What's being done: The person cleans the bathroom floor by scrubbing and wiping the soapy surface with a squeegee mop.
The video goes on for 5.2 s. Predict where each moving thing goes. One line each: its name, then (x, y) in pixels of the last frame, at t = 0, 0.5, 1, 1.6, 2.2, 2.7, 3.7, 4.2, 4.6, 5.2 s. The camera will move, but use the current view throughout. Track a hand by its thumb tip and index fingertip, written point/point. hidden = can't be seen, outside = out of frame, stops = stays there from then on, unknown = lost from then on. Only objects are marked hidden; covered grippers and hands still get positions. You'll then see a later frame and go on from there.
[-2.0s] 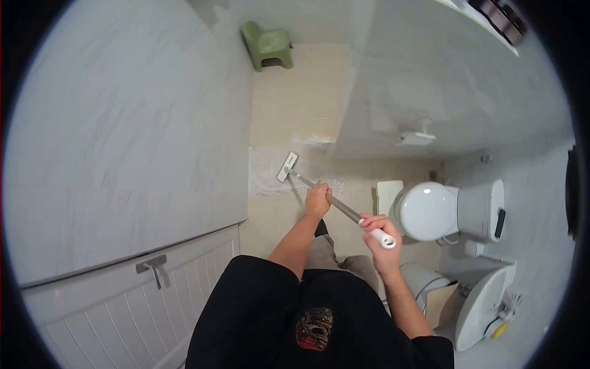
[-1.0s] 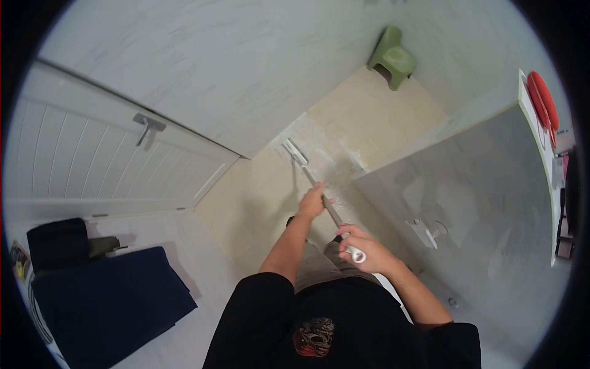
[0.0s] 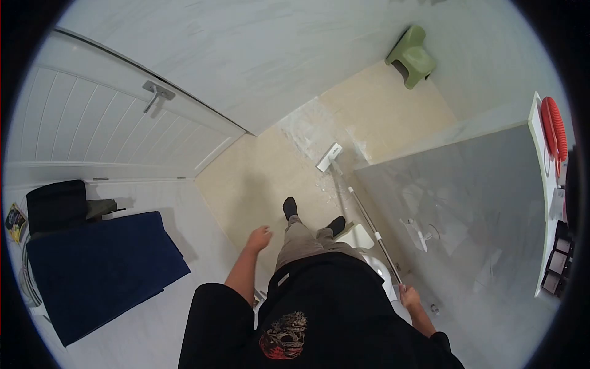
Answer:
long-handled floor scrubber with white rectangular head: (365, 215) (337, 179) (322, 175) (334, 197) (335, 203) (321, 171) (315, 134) (313, 141) (314, 131) (335, 155)
left hand: (272, 233)/(268, 228) (209, 164)/(196, 153) (120, 7)/(107, 1) (119, 7)/(107, 8) (119, 7)/outside (147, 8)/(120, 6) (305, 175)/(304, 170) (304, 185)/(304, 178) (304, 166)/(302, 159) (322, 185)/(320, 179)
right hand: (399, 285)/(404, 289) (356, 230)/(360, 242) (352, 287)/(357, 280) (358, 307)/(364, 298) (358, 309)/(366, 298) (331, 235)/(325, 219) (303, 183)/(306, 192) (300, 196)/(305, 203) (297, 176)/(304, 181) (328, 208)/(333, 212)

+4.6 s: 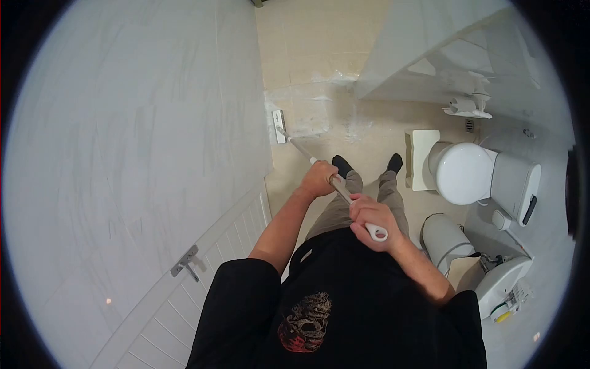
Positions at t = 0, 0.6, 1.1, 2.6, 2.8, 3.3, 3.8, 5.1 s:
long-handled floor scrubber with white rectangular head: (312, 160) (350, 152) (374, 159) (381, 172) (369, 167) (332, 170) (335, 182) (371, 205)
left hand: (338, 180)/(330, 179) (367, 171)/(360, 171) (384, 180)/(383, 175) (375, 195)/(371, 191) (367, 187)/(363, 185) (337, 188)/(331, 185) (349, 205)/(346, 201) (374, 237)/(374, 234)
right hand: (354, 229)/(364, 229) (401, 216)/(408, 216) (431, 220)/(438, 219) (412, 248)/(423, 247) (401, 236)/(410, 236) (353, 243)/(363, 242) (360, 265)/(369, 267) (380, 302)/(383, 308)

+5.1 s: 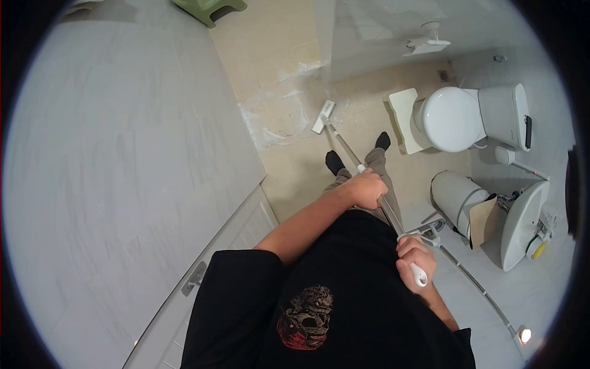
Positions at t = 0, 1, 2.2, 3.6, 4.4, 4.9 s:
long-handled floor scrubber with white rectangular head: (358, 163) (358, 160) (372, 209) (330, 180) (329, 178) (334, 190)
left hand: (376, 201)/(374, 197) (365, 199)/(366, 195) (374, 243)/(373, 239) (315, 230)/(316, 224) (318, 228)/(318, 222) (324, 243)/(325, 236)
right hand: (398, 260)/(404, 265) (384, 258)/(394, 259) (392, 277)/(387, 266) (324, 269)/(322, 261) (323, 267)/(323, 258) (333, 281)/(331, 272)

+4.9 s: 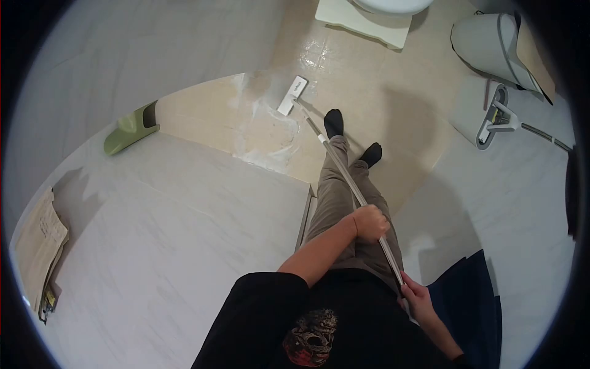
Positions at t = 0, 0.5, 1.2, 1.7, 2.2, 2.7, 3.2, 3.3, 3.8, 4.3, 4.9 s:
long-handled floor scrubber with white rectangular head: (344, 172) (347, 175) (339, 158) (335, 152) (323, 150) (339, 157) (361, 152) (355, 143) (352, 141) (329, 141) (334, 154)
left hand: (378, 235)/(374, 227) (385, 228)/(382, 222) (381, 217)/(379, 211) (382, 213)/(379, 206) (375, 211)/(371, 204) (389, 216)/(386, 210) (414, 216)/(411, 211) (410, 205)/(406, 201) (407, 199)/(401, 194) (380, 200)/(378, 195) (387, 208)/(384, 203)
right hand: (401, 285)/(399, 271) (411, 283)/(408, 267) (409, 272)/(406, 256) (413, 261)/(409, 247) (400, 253)/(396, 240) (419, 264)/(414, 253) (441, 264)/(437, 254) (439, 254)/(437, 245) (438, 247)/(437, 234) (417, 243)/(414, 235) (418, 250)/(416, 241)

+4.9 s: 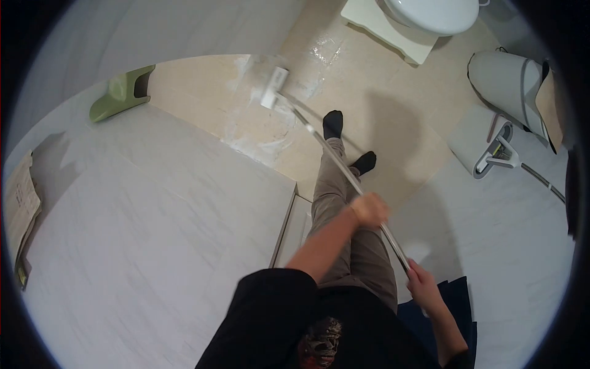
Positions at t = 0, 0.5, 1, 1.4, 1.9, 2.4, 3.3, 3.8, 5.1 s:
long-handled floor scrubber with white rectangular head: (336, 159) (358, 168) (371, 160) (375, 158) (356, 143) (346, 144) (354, 154) (336, 144) (295, 202)
left hand: (380, 222)/(378, 217) (402, 236)/(399, 230) (417, 231)/(414, 225) (417, 230)/(414, 225) (398, 219)/(396, 213) (398, 207)/(395, 203) (399, 219)/(396, 214) (387, 203)/(383, 197) (364, 248)/(355, 244)
right hand: (409, 271)/(407, 261) (424, 282)/(423, 272) (440, 281)/(436, 275) (440, 281)/(435, 274) (421, 268)/(416, 264) (425, 258)/(426, 251) (423, 269)/(419, 268) (420, 255)/(417, 253) (384, 308)/(384, 295)

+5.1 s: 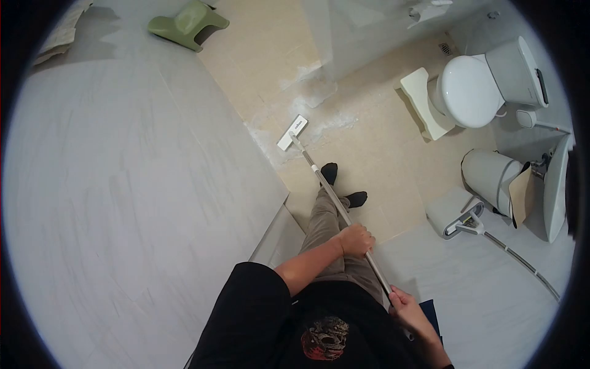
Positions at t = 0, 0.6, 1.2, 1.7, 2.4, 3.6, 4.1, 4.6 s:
long-handled floor scrubber with white rectangular head: (331, 193) (346, 193) (332, 189) (333, 198) (321, 177) (314, 98) (319, 108) (319, 120)
left hand: (369, 251)/(364, 245) (375, 256)/(376, 248) (358, 254)/(355, 246) (362, 251)/(359, 245) (362, 221)/(357, 218) (362, 104)/(355, 103) (354, 109)/(350, 108) (359, 128)/(355, 126)
right hand: (391, 294)/(386, 288) (399, 293)/(397, 290) (367, 292)/(364, 287) (376, 290)/(373, 286) (387, 272)/(385, 251) (436, 76)/(452, 75) (430, 83)/(440, 79) (447, 142)/(451, 128)

